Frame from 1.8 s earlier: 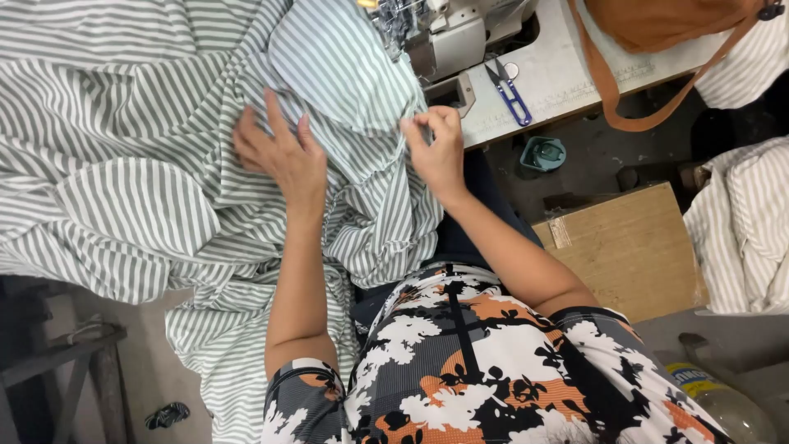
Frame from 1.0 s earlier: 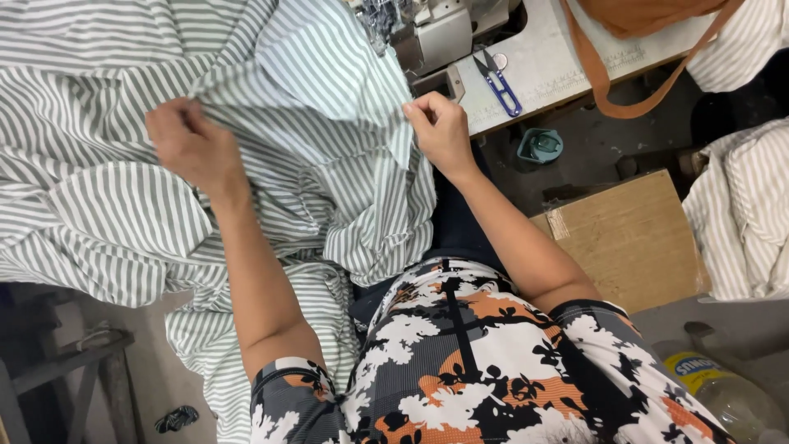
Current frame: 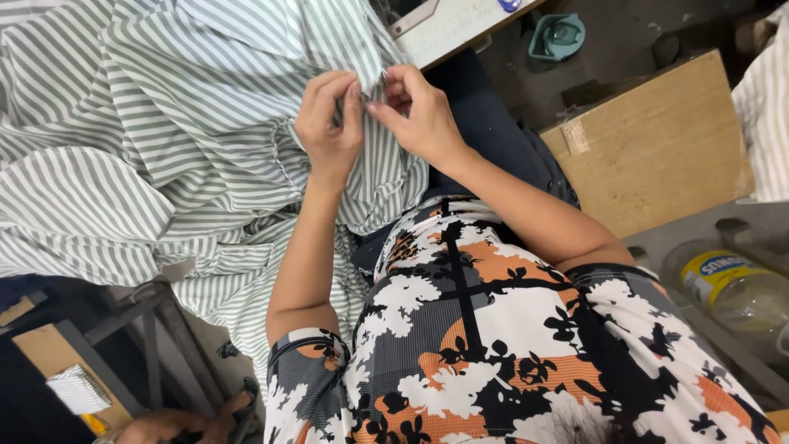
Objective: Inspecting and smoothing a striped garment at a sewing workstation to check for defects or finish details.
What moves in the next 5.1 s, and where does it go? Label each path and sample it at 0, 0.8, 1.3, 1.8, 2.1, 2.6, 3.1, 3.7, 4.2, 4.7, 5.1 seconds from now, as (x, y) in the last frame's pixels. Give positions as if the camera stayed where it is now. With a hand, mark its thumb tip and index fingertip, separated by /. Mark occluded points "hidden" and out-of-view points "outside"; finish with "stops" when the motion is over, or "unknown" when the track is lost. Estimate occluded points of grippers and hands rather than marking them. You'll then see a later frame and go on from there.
grey and white striped garment: (240, 117) (241, 111) (244, 105) (241, 110) (235, 115) (235, 113) (239, 113) (234, 116) (225, 126) stops
left hand: (352, 86)/(355, 80) (358, 77)/(357, 67) (361, 88)/(373, 75) (368, 83)/(365, 79) (362, 96)/(368, 93) (373, 101)/(374, 88) (394, 109)/(358, 87) (355, 115)/(353, 114) (342, 114)/(333, 111) (355, 115)/(356, 107) (361, 112)/(363, 107)
right hand: (369, 108)/(383, 84) (377, 84)/(378, 79) (388, 99)/(393, 102) (387, 98)/(389, 105) (383, 99)/(381, 105) (386, 100)/(375, 95) (407, 116)/(373, 98) (388, 90)/(400, 85) (366, 110)/(366, 101) (371, 111)/(365, 104) (377, 113)/(369, 105)

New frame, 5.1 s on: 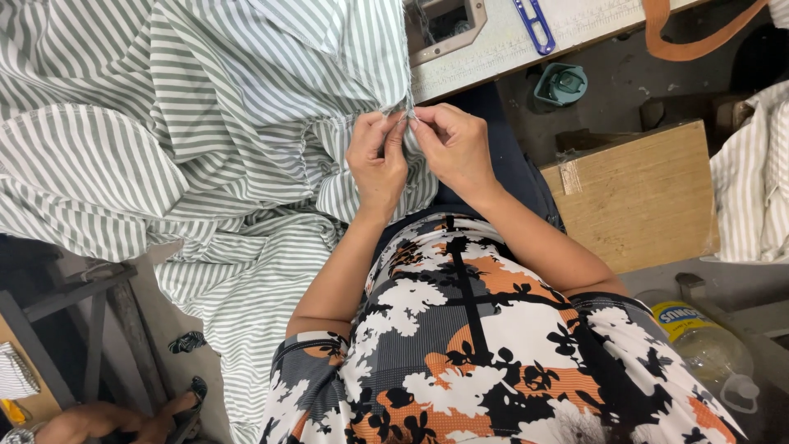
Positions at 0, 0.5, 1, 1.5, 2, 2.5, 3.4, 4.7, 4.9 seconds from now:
grey and white striped garment: (266, 111) (256, 113) (250, 109) (252, 111) (255, 112) (252, 111) (241, 94) (238, 92) (241, 87)
left hand: (401, 118)/(405, 113) (382, 112)/(385, 106) (394, 111)/(405, 110) (399, 110)/(407, 109) (404, 106)/(408, 114) (411, 104)/(414, 115) (392, 22)/(397, 4) (334, 19)/outside outside
right hand: (415, 121)/(409, 112) (423, 83)/(406, 86) (418, 45)/(413, 46) (409, 57)/(405, 67) (397, 51)/(397, 60) (406, 46)/(409, 33) (407, 27)/(403, 38) (397, 0)/(401, 12) outside/(405, 5)

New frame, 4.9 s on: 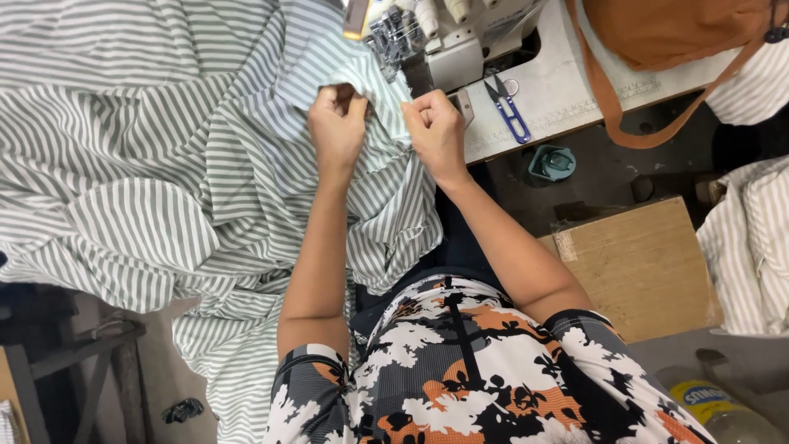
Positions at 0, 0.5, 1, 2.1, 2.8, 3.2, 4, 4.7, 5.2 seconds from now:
grey and white striped garment: (279, 166) (282, 164) (281, 164) (280, 164) (274, 169) (274, 169) (271, 167) (270, 168) (285, 137)
left hand: (358, 94)/(355, 89) (367, 95)/(369, 114) (375, 95)/(361, 114) (377, 131)/(373, 128) (386, 117)/(398, 100) (381, 107)/(387, 86) (365, 104)/(376, 91) (323, 108)/(320, 80) (185, 64)/(199, 40)
right hand: (406, 104)/(411, 109) (408, 110)/(388, 98) (405, 104)/(396, 89) (404, 106)/(400, 89) (408, 116)/(409, 119) (401, 107)/(408, 115) (397, 102)/(407, 105) (405, 108)/(409, 110) (421, 149)/(429, 160)

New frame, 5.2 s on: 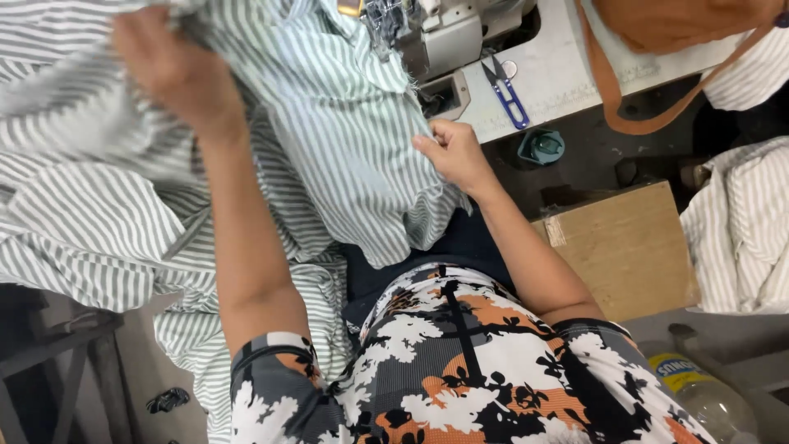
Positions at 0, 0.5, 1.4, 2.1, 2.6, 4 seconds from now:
grey and white striped garment: (271, 123) (273, 135) (278, 124) (277, 115) (285, 107) (284, 91)
left hand: (154, 38)/(169, 11) (396, 97)/(392, 71) (397, 77)/(394, 87) (401, 78)/(398, 84) (398, 60)/(392, 66) (395, 58)/(397, 59)
right hand: (418, 136)/(426, 147) (420, 106)/(421, 92) (411, 117)/(399, 105) (411, 114)/(403, 105) (415, 83)/(409, 92) (409, 85)/(416, 106)

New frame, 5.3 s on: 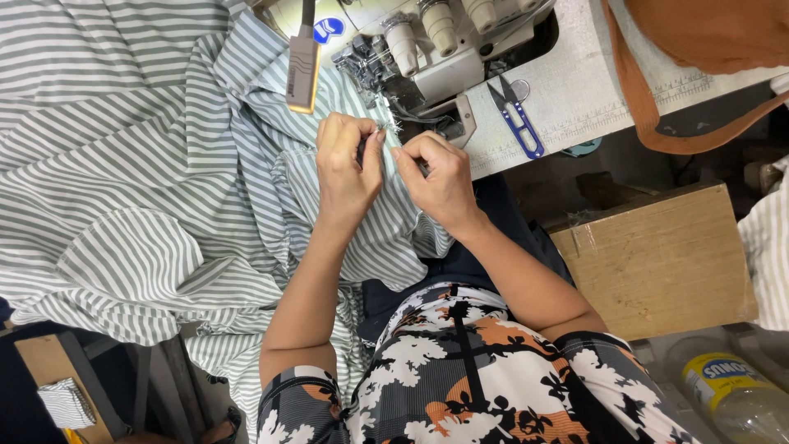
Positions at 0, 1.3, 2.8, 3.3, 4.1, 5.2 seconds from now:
grey and white striped garment: (259, 183) (255, 182) (261, 178) (252, 183) (245, 192) (245, 187)
left hand: (379, 128)/(376, 136) (375, 116)/(373, 122) (376, 128)/(382, 125) (371, 130)/(381, 129) (374, 121)/(375, 110) (354, 125)/(368, 118)
right hand: (396, 147)/(406, 165) (411, 140)/(403, 139) (400, 148)/(415, 170) (397, 149)/(409, 173) (396, 137)/(401, 139) (384, 130)/(394, 134)

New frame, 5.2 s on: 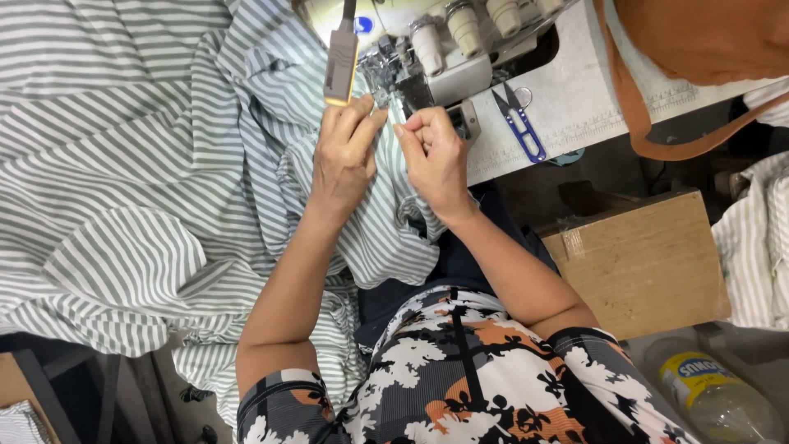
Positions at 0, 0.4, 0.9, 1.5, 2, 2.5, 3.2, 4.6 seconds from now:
grey and white striped garment: (259, 180) (256, 196) (246, 191) (262, 229) (261, 209) (254, 224) (246, 238) (241, 236)
left hand: (373, 119)/(386, 113) (327, 178)/(292, 152) (268, 172)/(274, 168) (173, 204)/(189, 204) (304, 186)/(301, 182) (379, 226)/(386, 219) (395, 231)/(399, 224) (406, 231)/(396, 227)
right hand: (400, 125)/(410, 130) (412, 152)/(419, 145) (406, 154)/(407, 159) (412, 216)/(411, 220) (427, 209)/(418, 205) (413, 223)/(406, 215) (406, 230)/(406, 222) (417, 226)/(404, 223)

